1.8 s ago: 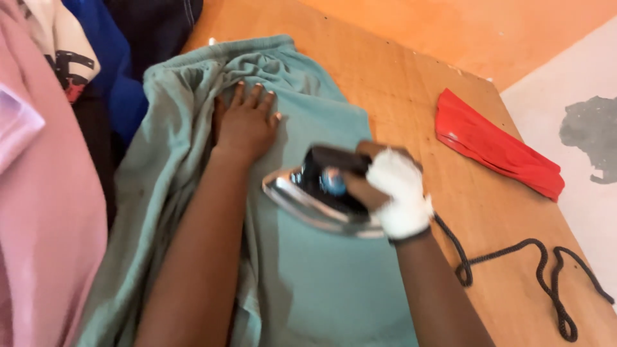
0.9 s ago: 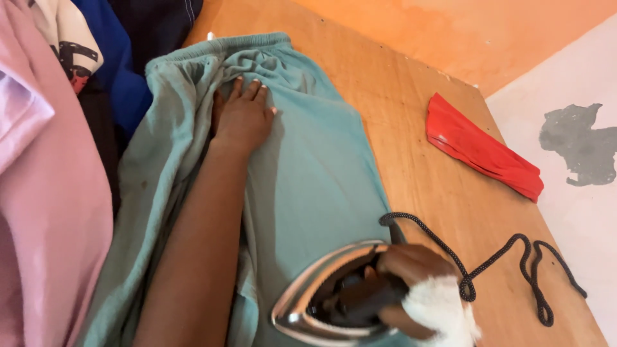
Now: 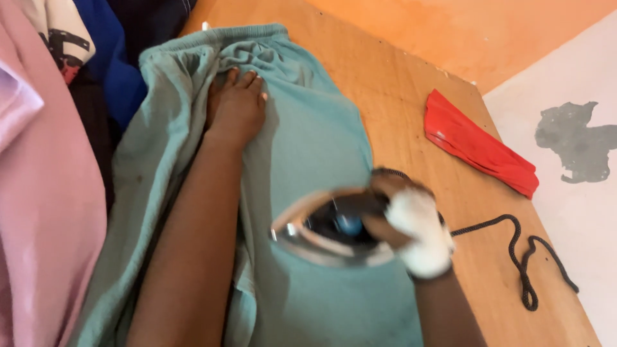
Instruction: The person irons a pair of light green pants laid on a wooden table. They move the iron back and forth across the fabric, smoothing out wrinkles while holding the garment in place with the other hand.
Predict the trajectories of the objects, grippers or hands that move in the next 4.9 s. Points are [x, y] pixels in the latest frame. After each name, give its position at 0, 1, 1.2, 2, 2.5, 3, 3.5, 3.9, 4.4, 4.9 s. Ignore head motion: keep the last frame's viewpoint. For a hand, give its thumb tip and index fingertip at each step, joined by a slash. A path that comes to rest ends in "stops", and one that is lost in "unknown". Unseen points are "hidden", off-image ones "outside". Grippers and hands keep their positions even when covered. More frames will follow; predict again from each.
black and chrome iron: [342, 228] [335, 151] [341, 180] [376, 318] [382, 311] [379, 335] [362, 197] [337, 213] [318, 146] [368, 258]
light green pants: [260, 188] [260, 188] [262, 183] [261, 192] [267, 203] [261, 203] [262, 219] [252, 205] stops
left hand: [262, 96]/[258, 78] [260, 96]/[247, 69] [256, 88]/[242, 63] [306, 92]/[296, 66] [247, 200]/[237, 147] [302, 201]/[278, 153] [327, 264]/[274, 167] [324, 247]/[271, 166] [305, 202]/[274, 155] [281, 205]/[276, 163]
right hand: [370, 224]/[376, 202] [344, 126]/[360, 126] [347, 164]/[366, 157] [401, 297]/[422, 298] [406, 304]/[410, 277] [403, 321]/[407, 301] [365, 168]/[382, 184] [346, 187]/[353, 134] [321, 107]/[331, 53] [376, 248]/[381, 180]

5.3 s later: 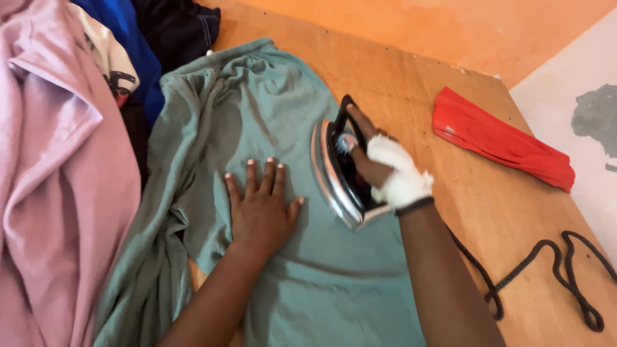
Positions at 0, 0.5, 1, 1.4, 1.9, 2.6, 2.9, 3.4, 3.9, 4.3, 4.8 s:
black and chrome iron: [349, 166] [347, 190] [316, 176] [307, 184] [296, 222] [288, 248] [297, 294] [282, 172] [301, 295] [308, 262] [298, 182]
light green pants: [262, 193] [262, 193] [259, 194] [257, 207] [248, 200] [238, 211] stops
left hand: [298, 199]/[277, 165] [296, 194]/[267, 160] [293, 182]/[268, 160] [272, 167]/[251, 151] [255, 160]/[248, 148] [260, 160]/[249, 148] [256, 160]/[248, 150] [259, 161]/[253, 149] [258, 157]/[250, 147] [260, 161]/[252, 150] [280, 171]/[257, 149]
right hand: [346, 140]/[349, 100] [360, 190]/[349, 135] [324, 167]/[306, 112] [318, 176]/[296, 115] [307, 214]/[278, 154] [306, 244]/[276, 181] [320, 292]/[288, 232] [287, 159]/[275, 95] [340, 300]/[302, 246] [332, 257]/[304, 210] [307, 172]/[290, 118]

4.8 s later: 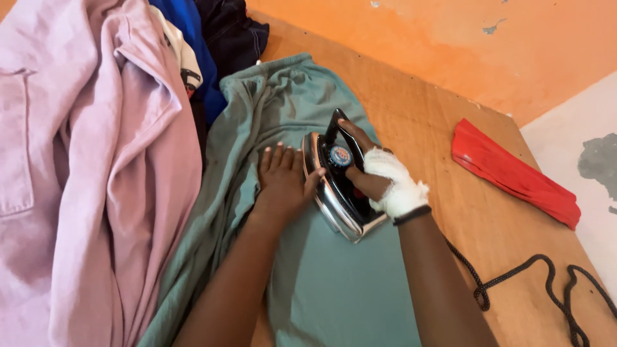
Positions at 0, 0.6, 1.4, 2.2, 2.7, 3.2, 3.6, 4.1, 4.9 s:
black and chrome iron: [341, 178] [374, 249] [374, 213] [382, 184] [394, 244] [405, 247] [385, 162] [404, 281] [342, 200]
left hand: [320, 168]/[298, 146] [358, 200]/[349, 171] [356, 193]/[337, 164] [358, 196]/[342, 167] [355, 197]/[341, 169] [356, 198]/[343, 172] [357, 201]/[342, 170] [354, 200]/[340, 173] [284, 172]/[290, 150]
right hand: [351, 170]/[341, 118] [379, 236]/[376, 182] [383, 208]/[386, 151] [382, 162]/[392, 118] [408, 239]/[410, 181] [418, 243]/[422, 192] [396, 148]/[406, 100] [419, 277]/[411, 222] [357, 193]/[348, 136]

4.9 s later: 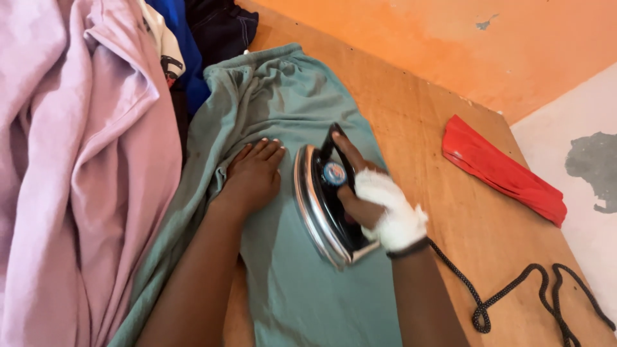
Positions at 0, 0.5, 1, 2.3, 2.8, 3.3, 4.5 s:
black and chrome iron: [334, 200] [327, 301] [292, 204] [284, 302] [318, 313] [327, 199] [366, 201]
left hand: [276, 170]/[282, 147] [279, 170]/[282, 148] [240, 176]/[246, 146] [224, 162]/[234, 148] [279, 166]/[286, 131] [304, 158]/[301, 142] [333, 198]/[320, 171]
right hand: [349, 193]/[340, 134] [349, 319]/[335, 257] [300, 191]/[286, 128] [316, 315]/[283, 253] [353, 339]/[333, 284] [337, 187]/[336, 124] [374, 187]/[380, 134]

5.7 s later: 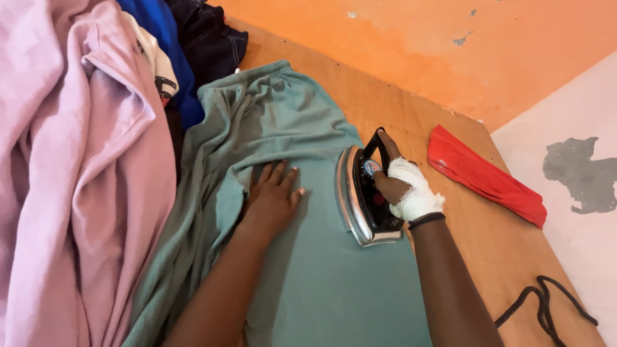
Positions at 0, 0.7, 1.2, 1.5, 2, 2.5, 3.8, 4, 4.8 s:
black and chrome iron: [369, 191] [379, 319] [358, 202] [349, 159] [347, 180] [335, 219] [307, 245] [290, 201] [293, 247]
light green pants: [284, 207] [282, 222] [289, 217] [294, 209] [292, 211] [277, 210] [274, 210] [275, 222] [275, 207]
left hand: [301, 190]/[294, 168] [299, 197]/[293, 174] [295, 189]/[285, 166] [293, 179]/[276, 158] [280, 166]/[265, 146] [274, 168]/[269, 153] [237, 128]/[257, 130] [230, 126]/[255, 127] [244, 124]/[256, 131]
right hand: [377, 174]/[385, 127] [409, 311]/[411, 257] [374, 191]/[371, 151] [361, 150]/[363, 112] [357, 165]/[366, 156] [338, 200]/[349, 194] [318, 227]/[347, 234] [293, 180]/[304, 176] [297, 229]/[314, 222]

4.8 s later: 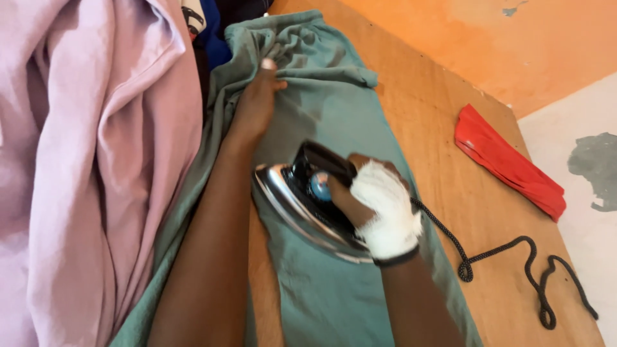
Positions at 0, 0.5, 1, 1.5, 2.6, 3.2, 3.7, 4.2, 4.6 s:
black and chrome iron: [318, 204] [303, 149] [338, 251] [307, 183] [296, 195] [343, 301] [343, 251] [339, 209] [367, 309]
light green pants: [294, 164] [296, 181] [302, 180] [296, 180] [290, 177] [298, 184] [295, 177] stops
left hand: [273, 68]/[281, 80] [251, 101]/[260, 89] [257, 168]/[263, 116] [246, 154]/[264, 119] [223, 129]/[259, 116] [229, 124]/[262, 111] [226, 124]/[259, 110] stops
right hand: [324, 186]/[341, 182] [311, 124]/[322, 121] [345, 223]/[365, 221] [312, 165]/[330, 162] [300, 163]/[321, 163] [370, 292]/[378, 271] [364, 238]/[374, 221] [346, 190]/[365, 188] [400, 310]/[404, 280]

